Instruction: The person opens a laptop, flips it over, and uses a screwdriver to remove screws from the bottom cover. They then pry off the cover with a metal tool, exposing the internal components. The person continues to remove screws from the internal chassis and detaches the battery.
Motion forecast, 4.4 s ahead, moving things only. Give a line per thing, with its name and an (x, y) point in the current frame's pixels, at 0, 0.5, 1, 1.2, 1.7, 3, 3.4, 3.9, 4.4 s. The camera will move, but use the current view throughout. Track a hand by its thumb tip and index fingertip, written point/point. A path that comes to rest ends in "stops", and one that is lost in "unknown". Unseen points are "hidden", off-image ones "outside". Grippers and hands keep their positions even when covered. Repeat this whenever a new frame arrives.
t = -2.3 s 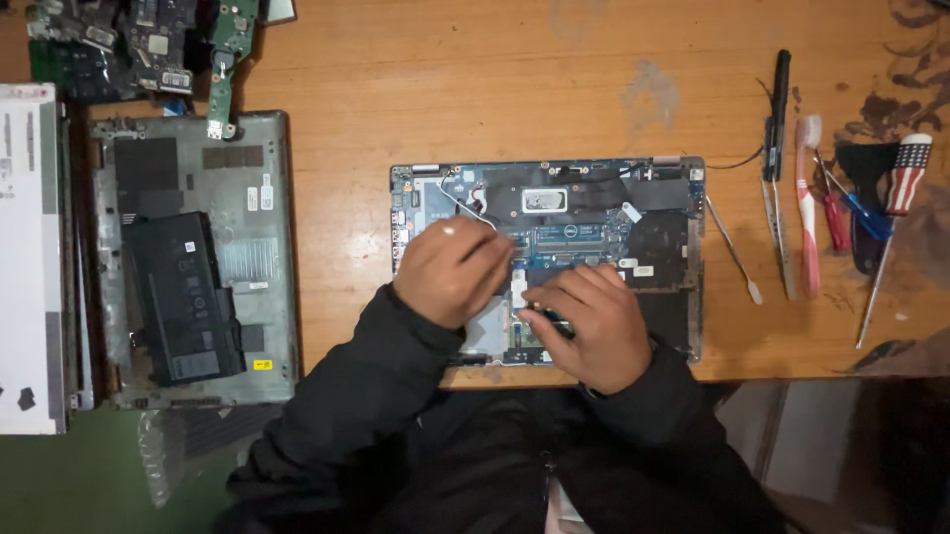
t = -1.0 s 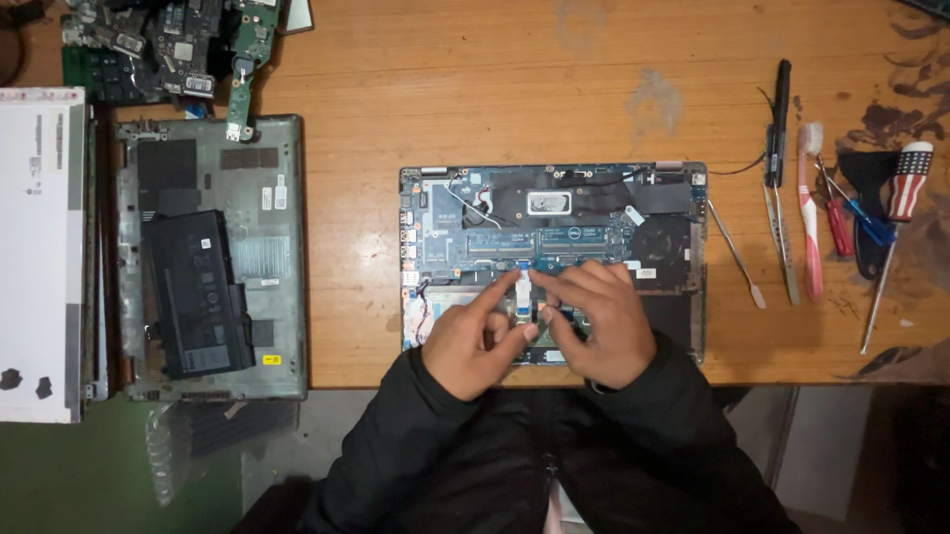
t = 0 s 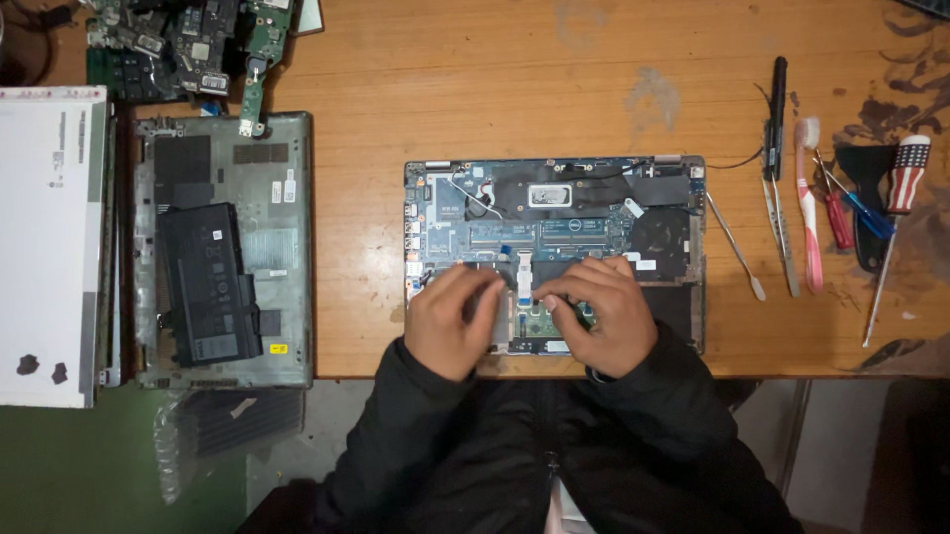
metal spatula pry tool: (735, 245) (735, 245) (735, 245) (735, 245) (735, 245) (669, 298) (607, 325) (595, 327) (596, 321)
small blue plastic piece: (506, 249) (527, 271) (549, 292) (550, 297) (539, 290) (541, 249) stops
left hand: (498, 284)/(496, 275) (498, 255)/(505, 245) (530, 297)/(539, 298) (532, 297)/(543, 308) (524, 292)/(540, 305) (534, 248)/(541, 250) (527, 248)/(532, 252) stops
right hand: (549, 302)/(541, 298) (553, 303)/(543, 301) (549, 309)/(552, 285) (548, 307)/(555, 291) (551, 307)/(554, 278) (668, 287)/(670, 291) (573, 293)/(576, 280) (565, 294)/(566, 282) (566, 293)/(568, 279)

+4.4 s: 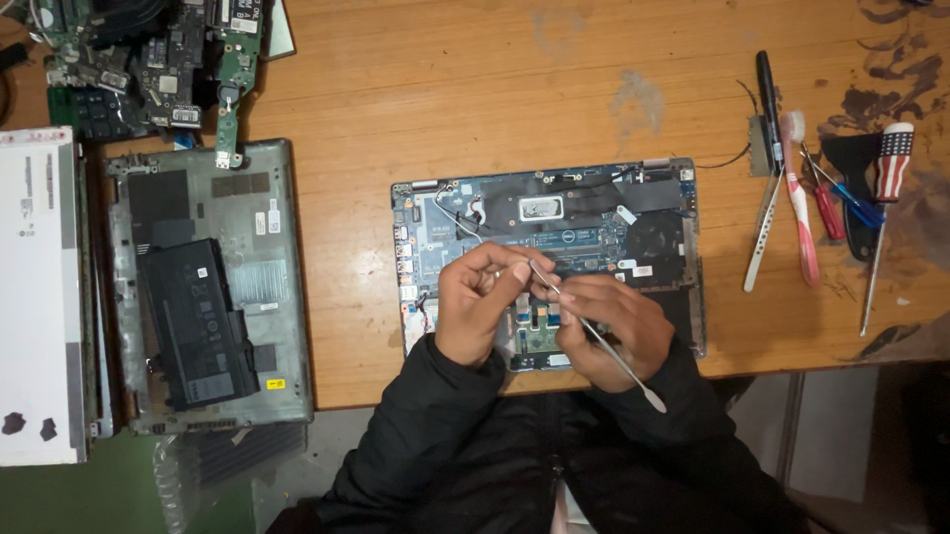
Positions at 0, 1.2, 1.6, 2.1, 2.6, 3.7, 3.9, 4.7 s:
metal spatula pry tool: (597, 335) (582, 322) (583, 333) (577, 330) (574, 329) (573, 339) (572, 336) (579, 333)
small blue plastic piece: (530, 264) (522, 271) (511, 257) (510, 259) (507, 261) (503, 263) stops
left hand: (523, 268)/(529, 270) (509, 269)/(517, 268) (499, 258)/(507, 264) (500, 260)/(506, 266) (497, 263)/(505, 269) (492, 267)/(498, 277) stops
right hand: (563, 306)/(566, 294) (550, 298)/(556, 281) (557, 305)/(560, 296) (547, 305)/(552, 292) stops

